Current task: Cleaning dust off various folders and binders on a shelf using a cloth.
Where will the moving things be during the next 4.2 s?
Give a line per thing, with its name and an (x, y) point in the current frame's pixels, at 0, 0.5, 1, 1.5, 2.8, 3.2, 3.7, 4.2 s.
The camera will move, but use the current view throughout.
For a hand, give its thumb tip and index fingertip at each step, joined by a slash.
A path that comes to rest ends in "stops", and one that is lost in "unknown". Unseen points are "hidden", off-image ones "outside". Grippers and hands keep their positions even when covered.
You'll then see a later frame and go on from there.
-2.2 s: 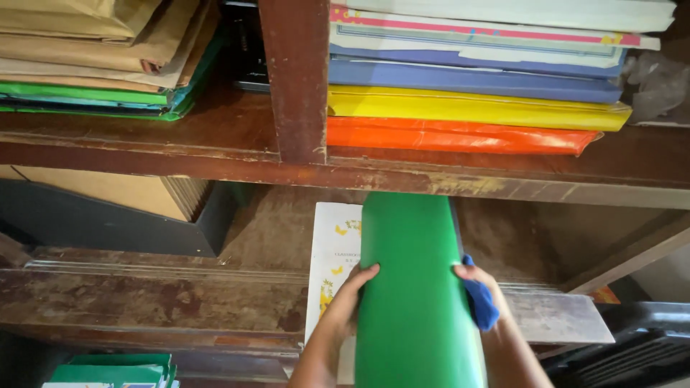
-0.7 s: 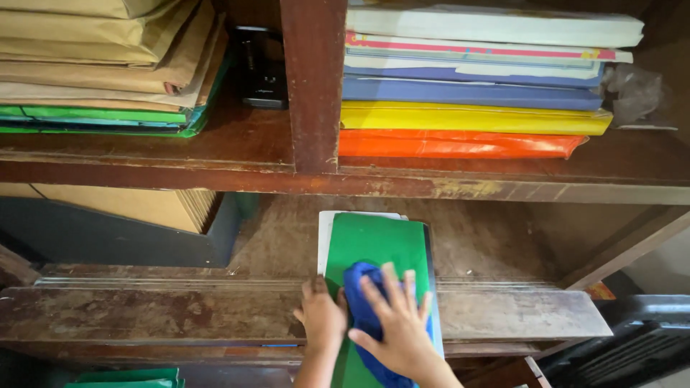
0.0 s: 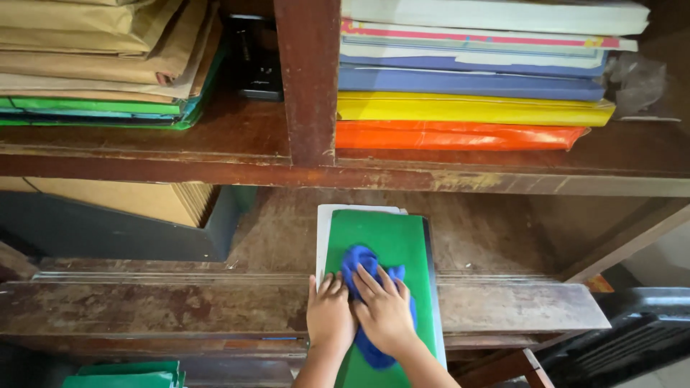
blue cloth: (375, 302) (387, 279) (407, 260) (409, 271) (387, 246) (385, 244) (371, 249) (408, 276)
left hand: (349, 300)/(344, 282) (356, 292)/(347, 263) (355, 292)/(337, 264) (349, 287)/(330, 262) (349, 249)/(342, 247) (346, 256)/(324, 223) (340, 255)/(329, 227) (352, 264)/(340, 237)
right hand: (356, 304)/(355, 275) (373, 280)/(358, 251) (377, 254)/(394, 234) (389, 266)/(398, 252) (367, 245)/(368, 221) (362, 235)/(373, 211) (358, 246)/(351, 225) (387, 272)/(389, 246)

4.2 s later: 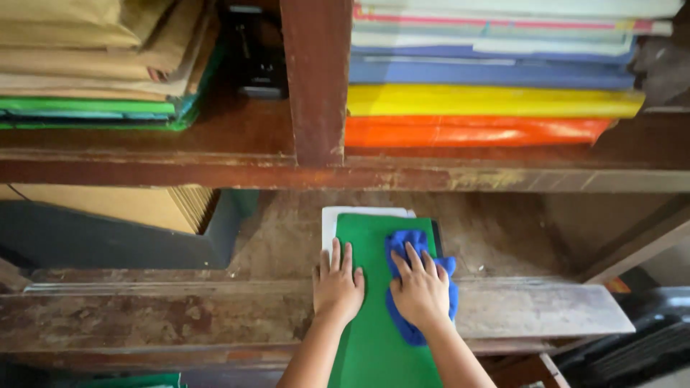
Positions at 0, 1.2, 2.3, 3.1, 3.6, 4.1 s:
blue cloth: (419, 285) (413, 287) (434, 278) (414, 277) (377, 259) (409, 310)
left hand: (359, 272)/(346, 245) (376, 293)/(352, 265) (354, 285)/(339, 261) (355, 289)/(342, 262) (354, 284)/(333, 254) (355, 285)/(338, 256)
right hand: (397, 281)/(398, 253) (389, 290)/(383, 256) (412, 273)/(416, 243) (391, 271)/(395, 244) (359, 256)/(355, 232) (387, 318)/(377, 282)

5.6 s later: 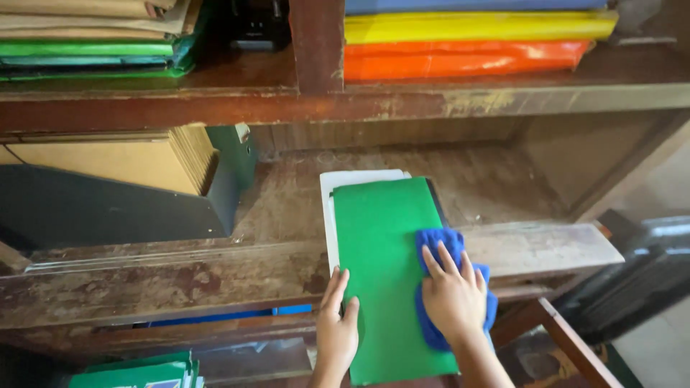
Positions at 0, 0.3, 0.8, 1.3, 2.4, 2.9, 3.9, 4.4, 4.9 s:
blue cloth: (453, 289) (375, 318) (393, 307) (465, 289) (431, 214) (459, 268) (465, 301) (466, 330) (459, 297)
left hand: (355, 303)/(348, 271) (336, 310)/(342, 288) (347, 334)/(345, 289) (418, 279)/(415, 249) (435, 245)/(424, 230) (438, 244)/(425, 228) (444, 303)/(432, 269) (457, 314)/(444, 279) (454, 304)/(446, 274)
right hand: (430, 281)/(427, 249) (341, 325)/(346, 288) (369, 309)/(368, 274) (440, 286)/(442, 249) (427, 212)/(433, 182) (460, 263)/(463, 235) (458, 289)/(463, 263) (461, 314)/(468, 288) (454, 287)/(454, 259)

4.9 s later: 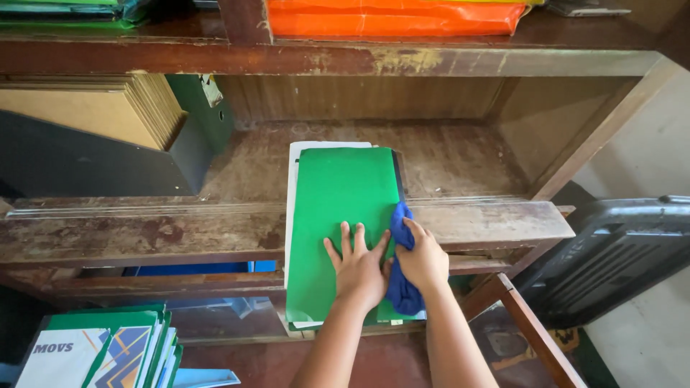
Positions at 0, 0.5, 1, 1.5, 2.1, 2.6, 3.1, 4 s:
blue cloth: (404, 260) (409, 250) (378, 201) (376, 193) (377, 222) (373, 251) (330, 246) (393, 237)
left hand: (391, 261)/(388, 234) (386, 262)/(382, 241) (345, 207)/(341, 187) (325, 197)/(320, 189) (307, 245)/(308, 217) (306, 255)/(288, 251) (307, 257)/(282, 253) (309, 233)/(290, 235)
right hand: (398, 249)/(403, 223) (391, 241)/(390, 211) (354, 199)/(355, 172) (352, 192)/(352, 166) (348, 211)/(360, 188) (359, 242)/(348, 213) (320, 241)/(322, 196) (372, 225)/(405, 224)

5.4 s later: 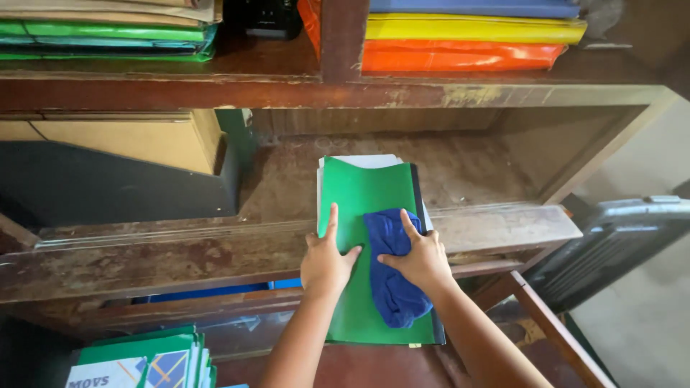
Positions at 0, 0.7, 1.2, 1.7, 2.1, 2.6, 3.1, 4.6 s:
green folder: (377, 246) (370, 259) (317, 292) (217, 345) outside outside (189, 382) (97, 384)
blue cloth: (397, 266) (390, 291) (331, 344) outside outside outside outside outside
left hand: (360, 251)/(332, 207) (343, 283)/(321, 236) (277, 346)/(241, 297) outside outside outside outside outside/(212, 375)
right hand: (377, 260)/(405, 213) (368, 283)/(402, 235) (310, 340)/(347, 277) outside/(205, 368) outside outside outside outside/(296, 366)

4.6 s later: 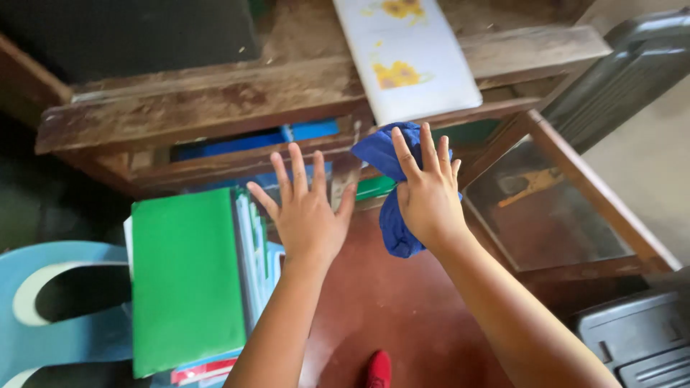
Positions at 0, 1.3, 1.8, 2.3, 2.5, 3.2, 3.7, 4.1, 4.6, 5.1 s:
blue cloth: (401, 189) (427, 75) (437, 53) (468, 67) (450, 55) (456, 71) (432, 86) (431, 83) (450, 58) (411, 87)
left hand: (353, 189)/(318, 157) (411, 86)/(396, 67) (421, 85)/(401, 65) (400, 85)/(390, 65) (400, 85)/(390, 65) (385, 78)/(384, 67) (382, 70)/(383, 53) (384, 63)/(383, 58) (384, 58)/(385, 55) (383, 51)/(369, 29)
right hand: (409, 186)/(395, 132) (421, 79)/(407, 51) (419, 46)/(417, 32) (463, 61)/(449, 48) (441, 53)/(430, 37) (446, 65)/(439, 51) (424, 84)/(416, 70) (420, 80)/(415, 69) (441, 51)/(432, 45) (398, 89)/(387, 75)

